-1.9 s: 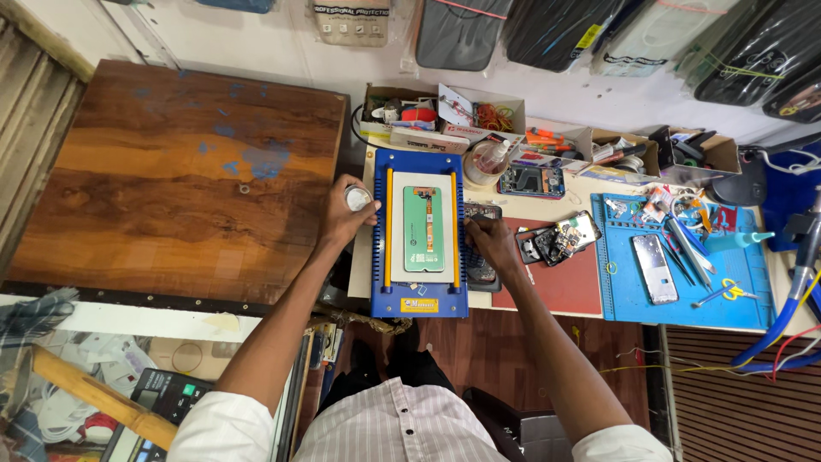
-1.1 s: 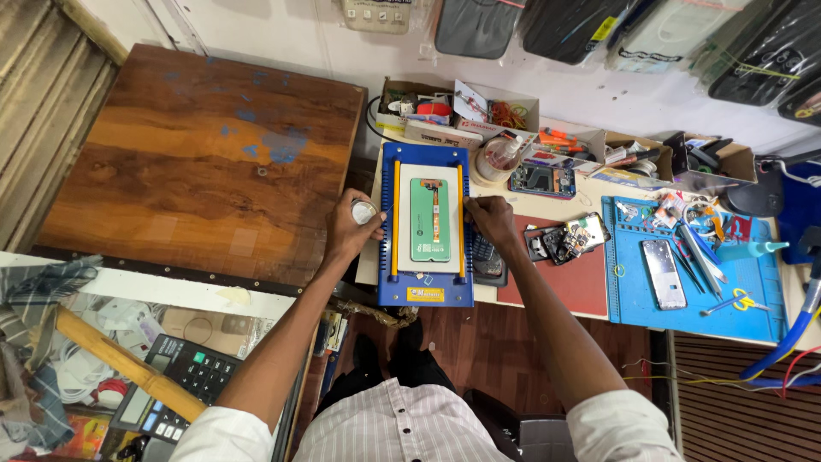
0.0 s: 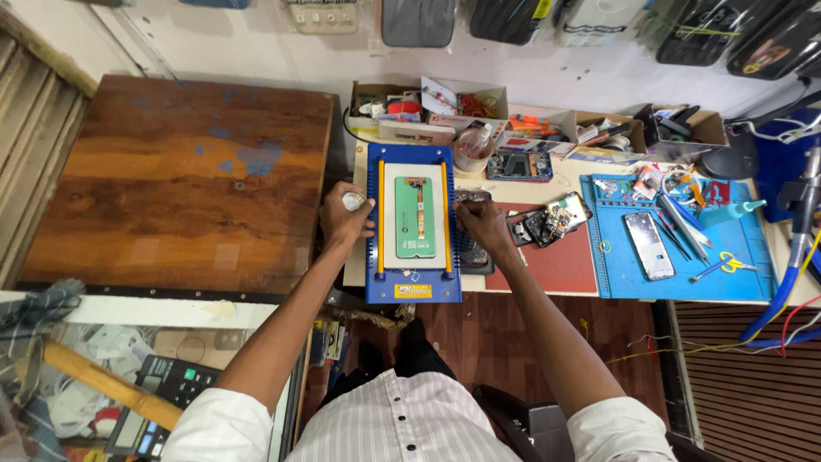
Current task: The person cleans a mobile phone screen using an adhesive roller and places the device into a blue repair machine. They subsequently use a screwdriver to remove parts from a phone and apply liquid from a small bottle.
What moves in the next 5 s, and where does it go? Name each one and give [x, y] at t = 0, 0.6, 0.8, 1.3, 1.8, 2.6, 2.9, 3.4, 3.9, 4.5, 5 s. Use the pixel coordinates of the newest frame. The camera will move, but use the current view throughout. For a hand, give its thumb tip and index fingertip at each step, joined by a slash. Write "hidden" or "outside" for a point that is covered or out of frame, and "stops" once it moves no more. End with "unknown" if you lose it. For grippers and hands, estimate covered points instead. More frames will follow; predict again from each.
small white wire spool: [351, 200] [359, 203] [353, 199] [353, 205] [356, 200] [356, 186] [357, 176] [355, 174] [346, 203] [347, 185] [339, 186]
left hand: [372, 203]/[361, 194] [377, 205]/[368, 195] [374, 199]/[364, 194] [374, 203]/[364, 197] [374, 201]/[366, 193] [378, 191]/[367, 183] [378, 181]/[370, 173] [381, 180]/[371, 173] [369, 198]/[367, 193] [364, 196]/[367, 186] [360, 188]/[360, 186]
right hand: [456, 203]/[463, 225] [453, 204]/[460, 224] [453, 202]/[458, 222] [454, 205]/[458, 226] [450, 202]/[454, 222] [455, 194]/[461, 213] [461, 201]/[465, 218] [479, 198]/[475, 217] [452, 162]/[451, 143] [467, 155]/[465, 157] [477, 185]/[479, 194]

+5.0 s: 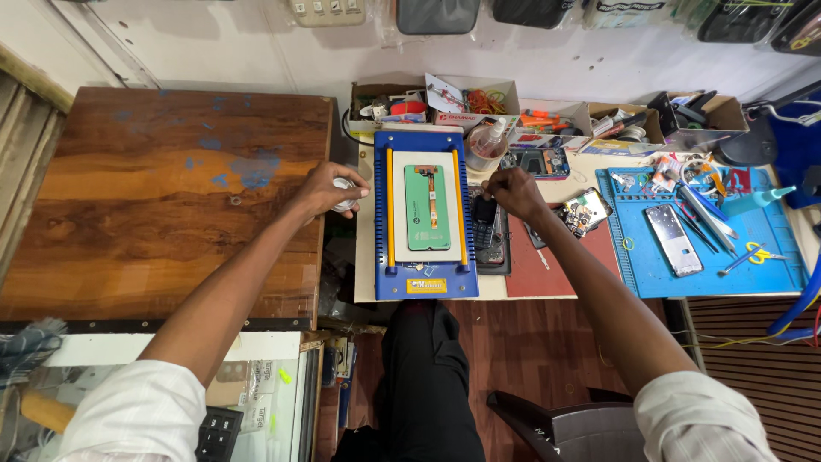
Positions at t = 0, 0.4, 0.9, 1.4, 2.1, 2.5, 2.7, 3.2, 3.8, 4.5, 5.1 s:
small white wire spool: [344, 193] [361, 185] [373, 175] [340, 194] [327, 214] [327, 224] [322, 216] [343, 195] [369, 176] [369, 199] [356, 226]
left hand: [367, 194]/[366, 192] [381, 188]/[381, 183] [391, 184]/[390, 178] [361, 200]/[361, 194] [346, 224]/[346, 219] [348, 240]/[346, 235] [344, 229]/[341, 226] [365, 204]/[361, 201] [389, 184]/[385, 181] [388, 201]/[386, 200] [377, 234]/[373, 233]
right hand: [486, 183]/[488, 193] [500, 203]/[501, 216] [512, 212]/[511, 224] [485, 191]/[486, 204] [459, 178]/[464, 190] [447, 174]/[457, 190] [451, 178]/[460, 195] [478, 199]/[488, 220] [501, 224]/[513, 246] [495, 216]/[505, 235] [475, 198]/[480, 214]

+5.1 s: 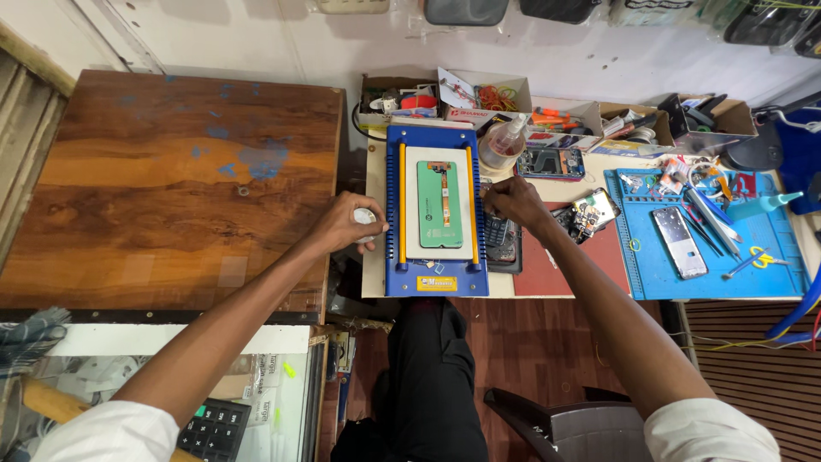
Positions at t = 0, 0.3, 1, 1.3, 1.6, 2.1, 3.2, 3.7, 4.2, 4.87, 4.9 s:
small white wire spool: [364, 221] [357, 230] [351, 199] [364, 189] [376, 184] [379, 192] [379, 199] [361, 218] [349, 233] [348, 198] [350, 195]
left hand: [386, 228]/[381, 228] [376, 244]/[372, 241] [372, 210]/[367, 207] [386, 199]/[379, 197] [397, 189]/[391, 190] [399, 200]/[395, 200] [396, 206]/[393, 205] [383, 224]/[377, 226] [366, 241]/[365, 240] [369, 205]/[363, 204] [370, 203]/[364, 202]
right hand: [485, 194]/[489, 211] [468, 180]/[475, 196] [483, 199]/[492, 222] [498, 212]/[507, 235] [507, 223]/[518, 249] [511, 215]/[510, 226] [491, 156]/[490, 163] [488, 181]/[490, 188] [466, 182]/[472, 199] [486, 200]/[493, 221] [487, 201]/[495, 222]

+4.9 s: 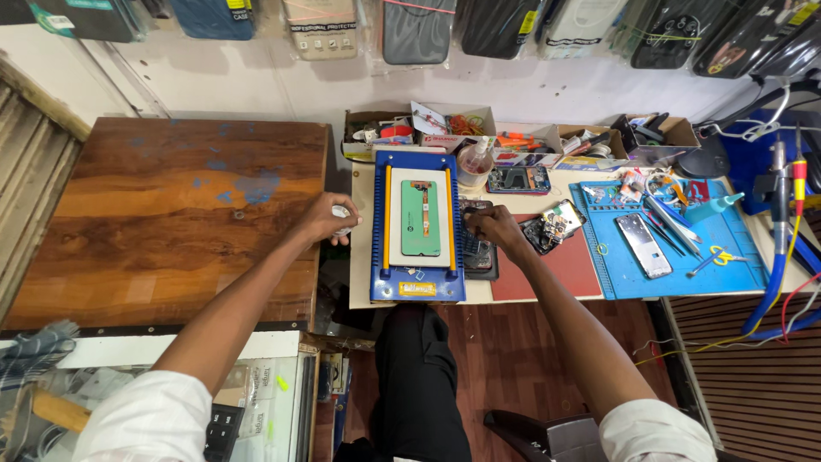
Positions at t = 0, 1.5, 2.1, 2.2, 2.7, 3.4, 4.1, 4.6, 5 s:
small white wire spool: [341, 216] [324, 223] [307, 233] [308, 230] [330, 212] [371, 189] [351, 213] [335, 239] [328, 260]
blue screen separator machine: [417, 227] [406, 228] [412, 228] [412, 228] [412, 228] [412, 228] [408, 229] [398, 230] [406, 223]
left hand: [359, 222]/[354, 221] [342, 228]/[340, 226] [322, 241]/[320, 236] [323, 238]/[320, 234] [345, 219]/[342, 216] [386, 197]/[381, 194] [370, 215]/[367, 216] [354, 242]/[352, 241] [346, 264]/[344, 262]
right hand: [466, 215]/[475, 234] [457, 202]/[461, 213] [438, 197]/[444, 210] [438, 198]/[444, 211] [464, 207]/[469, 222] [491, 244]/[497, 262] [479, 225]/[485, 241] [452, 209]/[457, 220] [435, 200]/[442, 213]

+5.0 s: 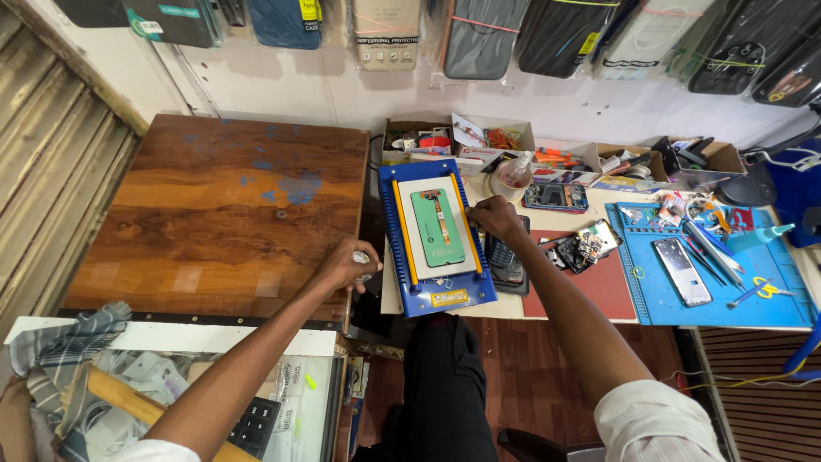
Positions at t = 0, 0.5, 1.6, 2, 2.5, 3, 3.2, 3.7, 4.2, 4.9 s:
small white wire spool: [362, 262] [359, 258] [358, 219] [363, 219] [382, 208] [394, 210] [394, 212] [395, 212] [393, 209] [394, 205]
left hand: [379, 267]/[376, 265] [374, 264]/[369, 263] [373, 225]/[375, 223] [379, 225]/[377, 224] [398, 214]/[397, 212] [407, 215]/[408, 212] [409, 216]/[409, 214] [410, 216]/[409, 215] [408, 214]/[408, 212] [414, 209]/[409, 207]
right hand: [467, 210]/[473, 223] [465, 208]/[470, 224] [483, 212]/[489, 228] [487, 214]/[493, 230] [501, 233]/[508, 252] [509, 237]/[516, 256] [509, 238]/[516, 256] [505, 239]/[512, 257] [525, 193]/[514, 178] [479, 218]/[495, 205]

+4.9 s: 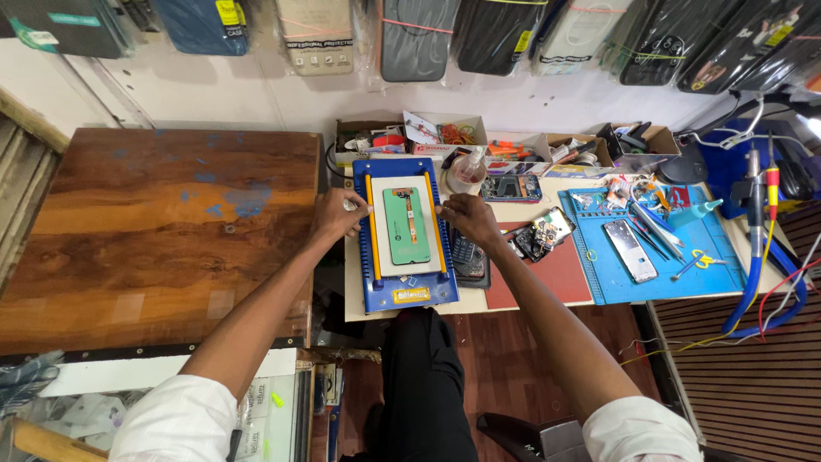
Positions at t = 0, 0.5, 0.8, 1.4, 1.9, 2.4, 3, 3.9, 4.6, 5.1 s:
left hand: [372, 208]/[366, 206] [390, 218]/[383, 198] [389, 216]/[392, 188] [409, 233]/[402, 192] [405, 226]/[403, 182] [405, 227]/[402, 184] [408, 233]/[400, 193] [408, 235]/[393, 204] [406, 228]/[401, 190] [409, 232]/[393, 194]
right hand: [439, 212]/[454, 197] [418, 225]/[447, 201] [417, 225]/[445, 203] [445, 217]/[448, 204] [448, 286]/[431, 227] [433, 306]/[452, 227] [476, 191]/[498, 159] [508, 160]/[503, 141] [455, 199]/[447, 207] [438, 196]/[442, 171]

